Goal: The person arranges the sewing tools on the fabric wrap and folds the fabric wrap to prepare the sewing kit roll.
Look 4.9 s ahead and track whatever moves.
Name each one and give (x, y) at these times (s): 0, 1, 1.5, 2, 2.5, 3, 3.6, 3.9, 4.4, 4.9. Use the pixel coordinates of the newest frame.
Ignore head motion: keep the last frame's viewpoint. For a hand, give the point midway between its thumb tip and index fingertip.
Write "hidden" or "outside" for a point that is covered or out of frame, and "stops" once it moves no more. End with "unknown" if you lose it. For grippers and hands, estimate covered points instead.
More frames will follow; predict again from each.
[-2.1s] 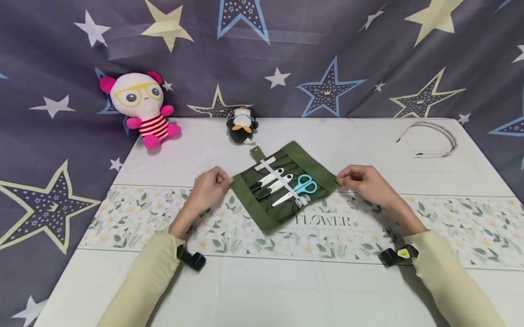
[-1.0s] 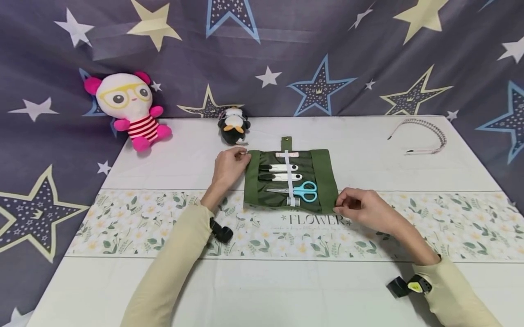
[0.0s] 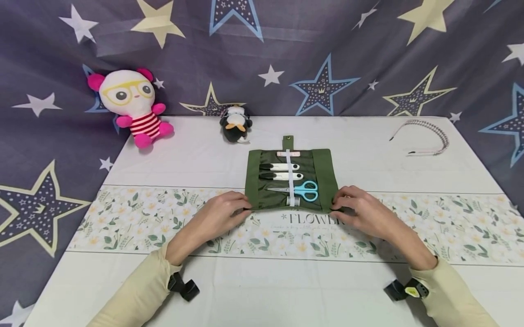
left hand: (247, 210) (245, 187) (245, 180) (245, 178) (252, 181) (250, 189) (246, 189) (245, 181) (247, 175) (246, 169)
right hand: (326, 214) (326, 187) (324, 178) (324, 177) (323, 177) (318, 189) (323, 190) (324, 186) (321, 173) (321, 169)

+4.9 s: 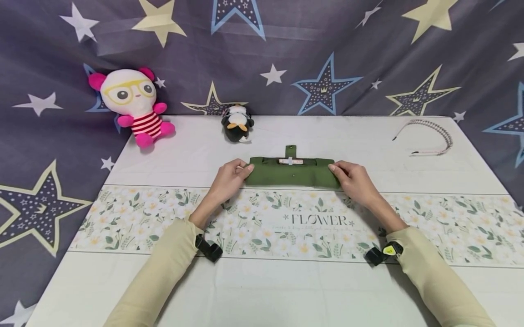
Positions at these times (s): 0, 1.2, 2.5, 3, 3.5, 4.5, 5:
right hand: (324, 169) (324, 167) (287, 145) (287, 149) (286, 165) (287, 177) (288, 180)

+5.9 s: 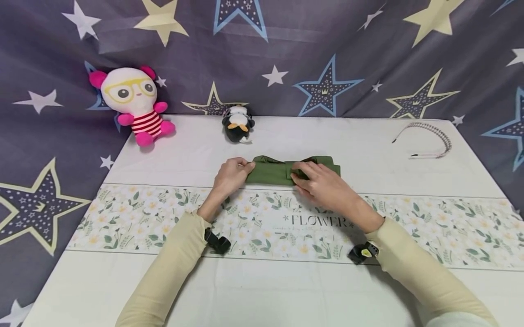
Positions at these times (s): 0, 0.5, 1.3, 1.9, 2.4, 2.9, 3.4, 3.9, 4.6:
right hand: (288, 181) (289, 175) (289, 180) (290, 179) (298, 171) (328, 173) (331, 166) stops

